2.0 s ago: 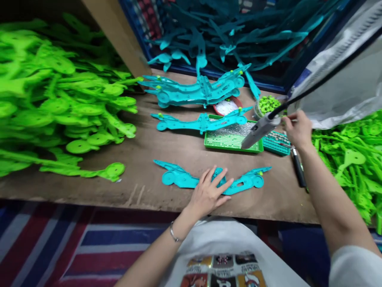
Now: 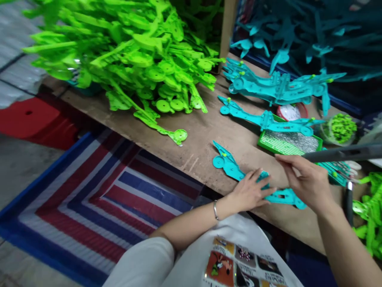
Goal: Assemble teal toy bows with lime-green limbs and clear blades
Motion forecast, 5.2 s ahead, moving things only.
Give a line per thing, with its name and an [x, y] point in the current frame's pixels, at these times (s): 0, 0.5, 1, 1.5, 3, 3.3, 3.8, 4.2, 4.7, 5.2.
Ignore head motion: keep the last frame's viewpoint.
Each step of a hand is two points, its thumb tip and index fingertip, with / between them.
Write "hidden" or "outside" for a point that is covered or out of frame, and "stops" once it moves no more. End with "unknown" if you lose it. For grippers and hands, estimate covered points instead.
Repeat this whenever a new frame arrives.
teal toy bow frame: [258, 183] [256, 177] [257, 179] [256, 178] [257, 178] [257, 178] [249, 183] [242, 135] [267, 112] [276, 118]
small lime-green clip: hidden [310, 192] [344, 194] [309, 192] hidden hidden [303, 192] [299, 83] hidden hidden
small lime-green clip: [226, 159] [226, 159] [226, 159] [226, 159] [226, 159] [226, 159] [205, 157] [169, 139] hidden hidden
left hand: [269, 203]/[276, 189] [267, 198]/[277, 187] [266, 197]/[276, 187] [265, 197]/[277, 187] [265, 197]/[276, 186] [265, 196]/[276, 186] [254, 196]/[266, 185] [250, 144]/[263, 120] [279, 115]/[286, 105] [274, 138]/[285, 126]
right hand: [282, 165]/[273, 157] [312, 198]/[305, 189] [331, 194]/[336, 189] [308, 194]/[308, 190] [310, 194]/[306, 192] [307, 193]/[303, 192] [332, 204]/[339, 194] [315, 206]/[316, 199] [333, 208]/[332, 199] [348, 189]/[346, 184]

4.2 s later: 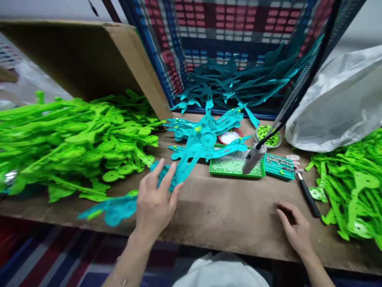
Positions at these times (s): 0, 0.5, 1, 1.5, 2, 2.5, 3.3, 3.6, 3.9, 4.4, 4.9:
teal toy bow frame: [164, 182] [210, 146] [211, 150] [209, 152] [210, 147] stops
clear bowl of lime-green clips: [268, 136] [268, 136] [268, 136] [268, 136] [268, 136] [272, 141] [285, 166] [285, 197] stops
left hand: [181, 185]/[176, 164] [219, 144]/[222, 135] [219, 165]/[221, 153] [214, 158]/[218, 148] [213, 166]/[217, 153] [209, 213]/[212, 199] [211, 215]/[216, 203] [216, 222]/[222, 210] stops
right hand: [280, 213]/[280, 205] [293, 207]/[288, 199] [305, 181]/[302, 177] [304, 173]/[302, 166] [284, 146]/[281, 143] [282, 146]/[284, 145] [304, 172]/[303, 171] [304, 195]/[303, 193] [295, 161]/[290, 155] unknown

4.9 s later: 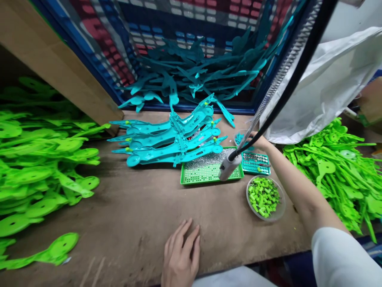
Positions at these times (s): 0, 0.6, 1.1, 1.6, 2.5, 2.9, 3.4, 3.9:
handful of small teal clips: hidden [244, 195] [214, 216] [211, 216] [205, 219] [212, 220] [221, 202] hidden
left hand: [196, 241]/[200, 228] [215, 231]/[209, 210] [212, 227]/[204, 204] [206, 223]/[202, 204] [202, 222]/[200, 205] [201, 221]/[203, 206] [231, 216]/[233, 202] [224, 214]/[221, 217]
right hand: [243, 139]/[245, 138] [239, 188]/[238, 187] [230, 205]/[223, 195] [218, 202]/[217, 190] [217, 222]/[210, 214] [227, 216]/[217, 207] [244, 148]/[245, 140] [245, 141]/[247, 140]

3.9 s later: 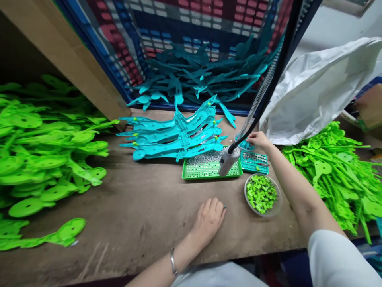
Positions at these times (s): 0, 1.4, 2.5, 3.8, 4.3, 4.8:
handful of small teal clips: hidden [195, 185] [194, 165] stops
handful of small teal clips: [248, 143] hidden [221, 162] stops
left hand: [223, 209]/[220, 211] [201, 184]/[196, 187] [194, 160]/[196, 164] [223, 190]/[218, 162] [217, 193]/[211, 164] [219, 202]/[218, 178]
right hand: [245, 141]/[247, 140] [250, 159]/[249, 160] [204, 223]/[206, 224] [246, 170]/[257, 179] [249, 172]/[259, 181] [239, 161]/[240, 162]

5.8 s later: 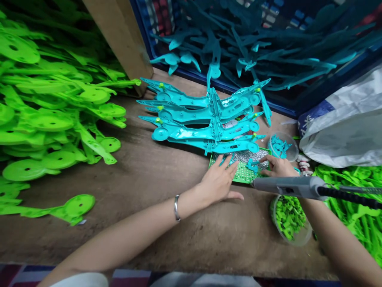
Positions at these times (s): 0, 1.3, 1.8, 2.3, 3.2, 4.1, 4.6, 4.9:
handful of small teal clips: [253, 166] [233, 162] hidden hidden hidden hidden hidden hidden
handful of small teal clips: hidden hidden hidden hidden [294, 161] [279, 163] [276, 162] [276, 162]
grey hanging electric screwdriver: [288, 187] [288, 187] [288, 187] [284, 179] [257, 170] [254, 171] stops
left hand: [245, 199]/[239, 168] [229, 201]/[237, 191] [243, 185]/[247, 170] [271, 188]/[260, 161] [254, 176]/[244, 168] [250, 175]/[241, 171] stops
right hand: [263, 170]/[261, 162] [248, 162]/[249, 160] [286, 149]/[287, 144] [279, 142]/[278, 141] [281, 154]/[277, 147] [270, 157]/[266, 148] [270, 149]/[266, 142] [283, 146]/[282, 138]

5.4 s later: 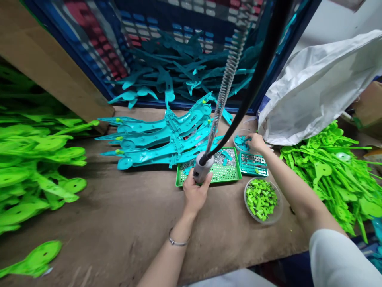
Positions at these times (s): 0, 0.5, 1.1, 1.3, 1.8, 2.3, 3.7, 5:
clear bowl of lime-green clips: [263, 200] [263, 200] [263, 200] [263, 200] [263, 200] [263, 200] [263, 200] [249, 138]
grey hanging electric screwdriver: [202, 168] [202, 167] [204, 166] [205, 167] [205, 166] [205, 166] [215, 165] [215, 160]
left hand: [211, 174]/[206, 174] [212, 175]/[206, 173] [211, 174]/[206, 174] [211, 175]/[206, 174] [211, 175]/[206, 173] [211, 174]/[206, 173] [220, 182]/[214, 173] [221, 179]/[214, 172]
right hand: [245, 143]/[245, 140] [250, 138]/[251, 137] [234, 152]/[231, 147] [233, 152]/[232, 146] [230, 150]/[231, 144] [231, 152]/[229, 148] [261, 156]/[254, 154] [260, 140]/[257, 142]

